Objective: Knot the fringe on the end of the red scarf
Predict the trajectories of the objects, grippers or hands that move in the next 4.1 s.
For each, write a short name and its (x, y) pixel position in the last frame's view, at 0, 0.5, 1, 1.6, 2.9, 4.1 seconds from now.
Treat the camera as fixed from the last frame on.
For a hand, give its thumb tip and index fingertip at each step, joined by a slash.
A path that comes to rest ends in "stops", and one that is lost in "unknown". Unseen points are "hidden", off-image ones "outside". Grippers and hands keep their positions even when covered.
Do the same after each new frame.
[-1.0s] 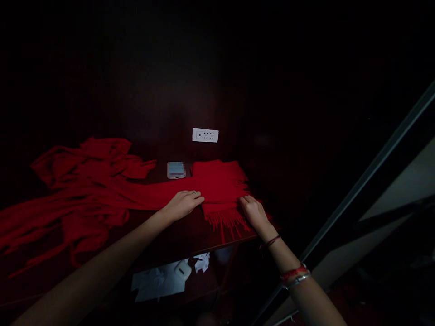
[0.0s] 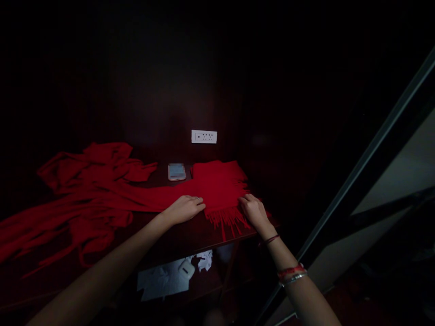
left hand: (201, 208)/(200, 209) (202, 209)/(200, 210) (200, 205)/(204, 205) (204, 208)/(202, 208) (199, 208)/(200, 209) (204, 201)/(208, 196)
right hand: (243, 202)/(239, 200) (242, 201)/(240, 203) (230, 204)/(226, 200) stops

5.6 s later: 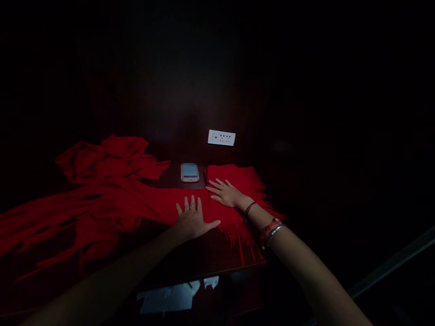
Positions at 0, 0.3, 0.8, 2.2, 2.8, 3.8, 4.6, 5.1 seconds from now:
right hand: (212, 197)/(207, 187) (222, 179)/(219, 169) (236, 184)/(237, 176) (222, 202)/(221, 193) (231, 195)/(229, 186) (212, 222)/(212, 221) (205, 223)/(206, 219) (204, 223)/(205, 220)

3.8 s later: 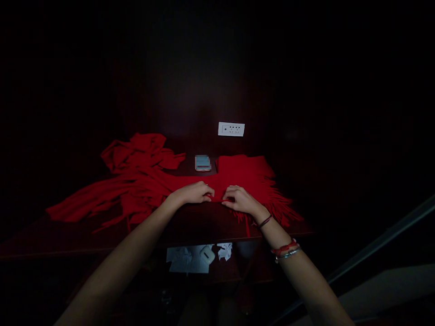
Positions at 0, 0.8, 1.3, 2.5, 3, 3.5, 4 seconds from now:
left hand: (211, 199)/(211, 201) (207, 199)/(205, 199) (205, 201)/(203, 202) (200, 204)/(201, 204) (207, 202)/(210, 204) (207, 209)/(211, 209) (211, 217)/(220, 205)
right hand: (223, 203)/(223, 203) (217, 203)/(217, 200) (216, 204)/(217, 202) (227, 208)/(224, 203) (229, 207)/(224, 204) (231, 204)/(227, 207) (232, 201)/(230, 207)

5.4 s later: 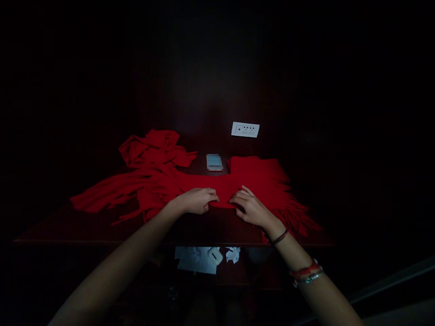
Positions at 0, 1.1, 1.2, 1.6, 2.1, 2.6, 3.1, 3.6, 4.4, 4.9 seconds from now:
left hand: (207, 205)/(219, 203) (200, 200)/(199, 201) (199, 199)/(200, 200) (202, 199)/(200, 200) (207, 202)/(205, 202) (185, 196)/(185, 190) (191, 194)/(188, 184) (175, 170)/(177, 169) (201, 203)/(206, 199) (208, 205)/(207, 205)
right hand: (236, 208)/(229, 204) (234, 207)/(234, 207) (232, 207)/(232, 206) (216, 205)/(216, 205) (214, 204)/(214, 204) (215, 202)/(216, 205) (216, 202)/(216, 205) (217, 201)/(217, 205) (217, 204)/(217, 204) (217, 205)/(217, 206)

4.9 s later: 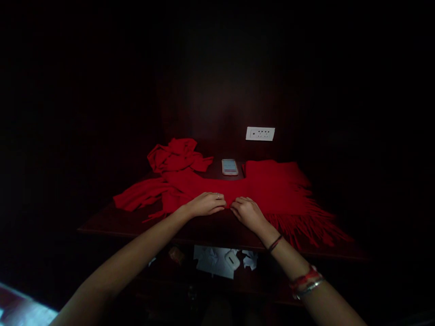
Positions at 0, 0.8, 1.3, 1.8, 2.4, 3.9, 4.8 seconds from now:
left hand: (224, 208)/(223, 208) (220, 203)/(220, 203) (210, 200)/(211, 200) (212, 199)/(212, 200) (170, 165)/(172, 164) (210, 196)/(213, 195) (213, 200)/(213, 197)
right hand: (233, 208)/(233, 209) (237, 207)/(235, 208) (249, 212)/(246, 192) (231, 211)/(229, 207) (233, 204)/(232, 207) (229, 196)/(226, 195) (223, 199)/(223, 202)

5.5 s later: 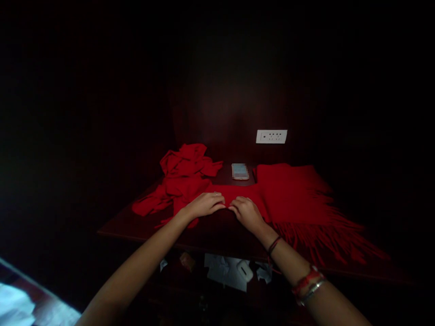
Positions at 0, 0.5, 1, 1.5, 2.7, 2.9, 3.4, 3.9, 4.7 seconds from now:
left hand: (226, 207)/(223, 207) (225, 210)/(223, 209) (225, 206)/(223, 207) (224, 205)/(224, 207) (224, 205)/(220, 208) (224, 204)/(220, 208) (248, 218)/(246, 212) (250, 213)/(248, 213) (250, 212)/(249, 212)
right hand: (230, 206)/(231, 209) (236, 209)/(236, 211) (240, 209)/(239, 207) (245, 207)/(247, 210) (258, 213)/(257, 215) (258, 213)/(257, 213) (264, 213)/(261, 215) (264, 213)/(262, 214) (258, 213)/(259, 214)

